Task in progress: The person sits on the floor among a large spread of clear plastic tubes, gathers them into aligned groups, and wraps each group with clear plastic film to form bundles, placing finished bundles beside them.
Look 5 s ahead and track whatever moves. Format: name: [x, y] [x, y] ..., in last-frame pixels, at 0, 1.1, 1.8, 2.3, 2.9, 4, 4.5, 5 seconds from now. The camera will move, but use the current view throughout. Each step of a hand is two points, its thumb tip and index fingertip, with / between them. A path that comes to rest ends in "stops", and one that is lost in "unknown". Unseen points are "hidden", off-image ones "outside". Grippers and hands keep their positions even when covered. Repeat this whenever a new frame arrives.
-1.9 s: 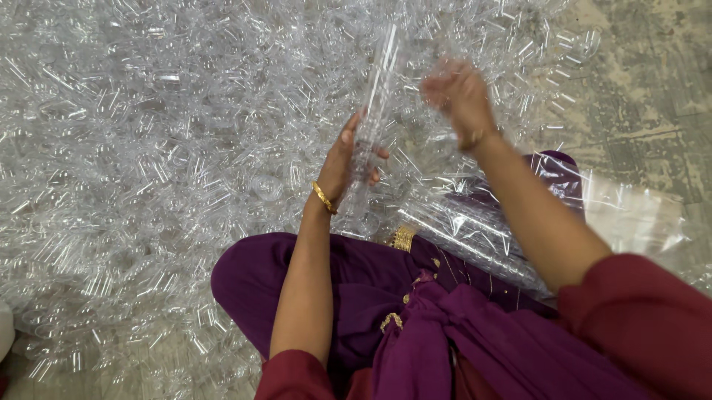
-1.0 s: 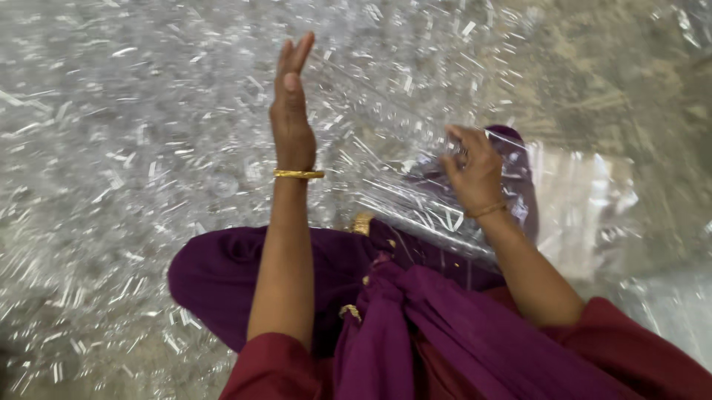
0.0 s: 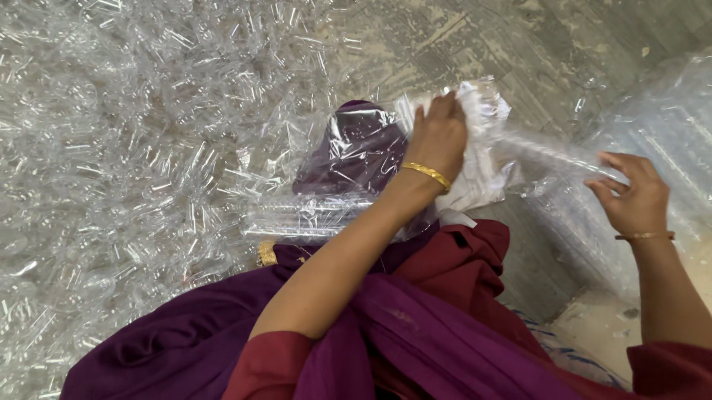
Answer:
stack of clear plastic tubes: hidden hidden hidden [131, 166] [212, 199] [182, 204] [191, 209] [191, 214]
clear plastic bag of tubes: [367, 178] [346, 184] stops
left hand: [447, 141]/[455, 111] [200, 186]/[180, 161] [69, 197]/[30, 192] [155, 167]/[111, 135] [214, 216]/[188, 180] [133, 192]/[172, 171] [156, 187]/[184, 167] [145, 186]/[181, 162]
right hand: [585, 180]/[599, 157] [465, 76]/[466, 56] [206, 234]/[168, 221] [255, 153]/[234, 132] [223, 182]/[212, 168] [211, 168]/[187, 147] [197, 161]/[163, 154] [227, 132]/[198, 103]

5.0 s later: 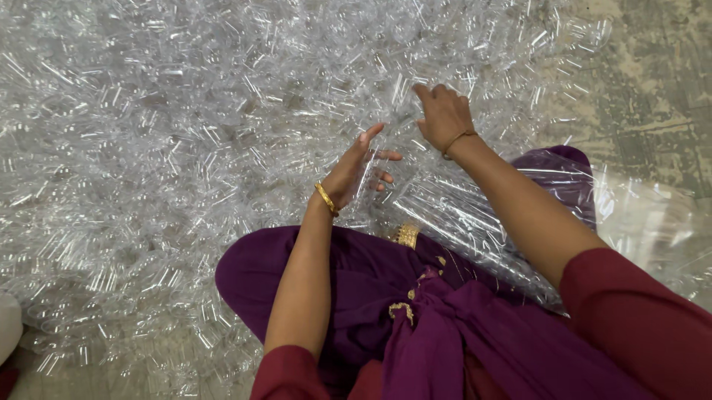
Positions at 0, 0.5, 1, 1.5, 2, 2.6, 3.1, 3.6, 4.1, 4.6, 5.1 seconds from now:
stack of clear plastic tubes: [368, 174] [370, 167] [370, 169] [371, 172] [379, 169] [361, 138] [373, 128] [379, 121] [283, 92] [311, 67] [321, 90]
left hand: [362, 134]/[380, 126] [364, 135]/[370, 119] [362, 136]/[377, 123] [365, 137]/[380, 123] [373, 142]/[381, 114] [375, 148]/[358, 112] [378, 157]/[362, 119] [374, 152]/[357, 119] [301, 115]/[293, 89] [353, 133]/[308, 89] [351, 140]/[315, 103]
right hand: [422, 120]/[419, 85] [389, 135]/[388, 131] [440, 120]/[433, 101] [437, 101]/[442, 99] [412, 104]/[405, 120] [459, 89]/[451, 87] [420, 138]/[428, 116] [421, 108]/[414, 101] [393, 172]/[385, 143] [380, 162]/[399, 173] [382, 189]/[385, 159]

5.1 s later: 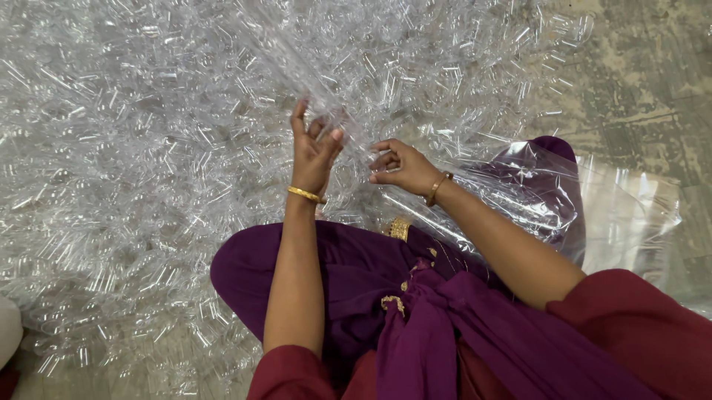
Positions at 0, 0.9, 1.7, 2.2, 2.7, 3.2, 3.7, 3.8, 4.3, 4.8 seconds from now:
stack of clear plastic tubes: [309, 87] outside [610, 229] [515, 178] hidden hidden hidden hidden hidden hidden
stack of clear plastic tubes: hidden hidden hidden hidden hidden hidden [326, 140] [332, 138] [331, 130] [383, 148]
clear plastic bag of tubes: [487, 206] [508, 225] [505, 214] [500, 207] [484, 213] stops
left hand: [340, 133]/[304, 99] [648, 272]/[659, 250] [665, 271]/[704, 245] [699, 283]/outside [496, 185]/[518, 153] [353, 172]/[365, 147] [337, 150]/[328, 129] [336, 149]/[326, 130] [334, 135]/[323, 123] [392, 164]/[377, 113]
right hand: [372, 181]/[374, 153] [684, 222]/outside [665, 305]/[693, 282] [585, 231]/[592, 191] [649, 232]/[645, 227] [610, 178]/[641, 186] [548, 148]/[544, 150] [546, 138]/[545, 131] [445, 72]/[450, 38] [394, 118]/[391, 119]

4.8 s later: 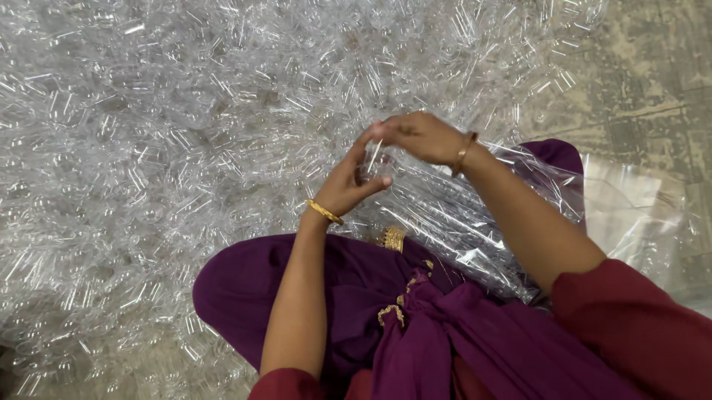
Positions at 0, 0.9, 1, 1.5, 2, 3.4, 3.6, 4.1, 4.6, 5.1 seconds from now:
stack of clear plastic tubes: [376, 159] [369, 160] [365, 167] [364, 173] [352, 147] [369, 122] [363, 127] [372, 112] [290, 70] [278, 92]
left hand: [386, 177]/[369, 121] [381, 174]/[355, 121] [373, 169]/[355, 120] [358, 160]/[358, 121] [354, 169]/[341, 129] [329, 168]/[321, 131] [336, 168]/[326, 130] [330, 165]/[322, 128] [318, 138]/[289, 109] [319, 128]/[288, 107]
right hand: [388, 126]/[385, 124] [386, 129]/[384, 115] [387, 123]/[386, 117] [410, 84]/[407, 85] [410, 129]/[410, 124] [415, 95]/[417, 91] [412, 87]/[403, 93] [433, 79]/[433, 65] [409, 85]/[409, 70] [375, 142]/[368, 125]

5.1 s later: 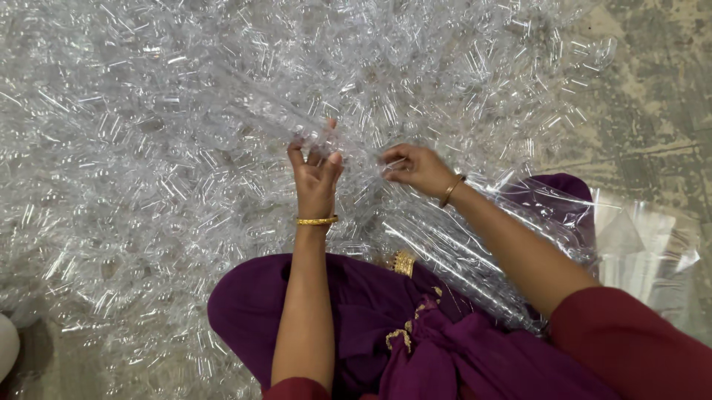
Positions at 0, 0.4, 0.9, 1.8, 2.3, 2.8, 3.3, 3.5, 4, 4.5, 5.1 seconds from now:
stack of clear plastic tubes: [300, 120] [262, 108] [320, 127] outside [655, 306] [684, 272] [665, 293] [672, 267] [546, 199] hidden hidden
clear plastic bag of tubes: [484, 247] [484, 247] [484, 247] [470, 234] [497, 243] [500, 229] [511, 236] [519, 239] [520, 232] [522, 237] [555, 220]
left hand: [336, 155]/[309, 134] [324, 155]/[293, 136] [352, 165]/[326, 138] [606, 302]/[606, 285] [658, 285]/[704, 257] [634, 263]/[702, 238] [663, 251]/outside outside outside outside [449, 360]/[436, 342]
right hand: [389, 168]/[383, 153] [360, 121]/[382, 118] [375, 190]/[372, 158] outside [674, 358]/[707, 349] [635, 314]/[641, 290] [683, 348]/outside [709, 342]/outside [628, 260]/[636, 219] outside outside

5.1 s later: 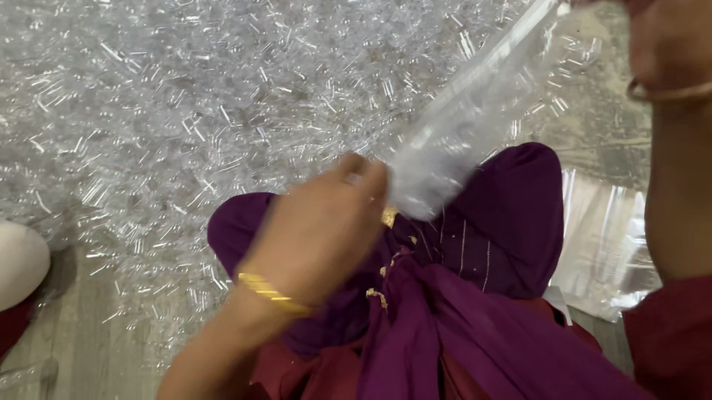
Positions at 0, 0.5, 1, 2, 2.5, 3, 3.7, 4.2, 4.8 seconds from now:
clear plastic bag of tubes: [473, 117] [446, 95] [536, 389] outside outside outside hidden hidden hidden
empty clear plastic bag: hidden hidden hidden hidden [571, 234] [570, 242] [613, 201] [395, 147] [350, 122]
left hand: [371, 203]/[364, 193] [327, 7]/[313, 4] outside [618, 325]/[702, 332] [352, 112]/[359, 87] [344, 115]/[349, 92] [332, 128]/[335, 115] [352, 140]/[367, 134] [289, 116]/[305, 107]
right hand: [635, 3]/[621, 3] [678, 21]/[652, 22] [697, 149]/[668, 144] [680, 338]/outside outside [605, 297]/[598, 301] [610, 195]/[618, 196] [392, 146]/[392, 136] [382, 134]/[360, 137]

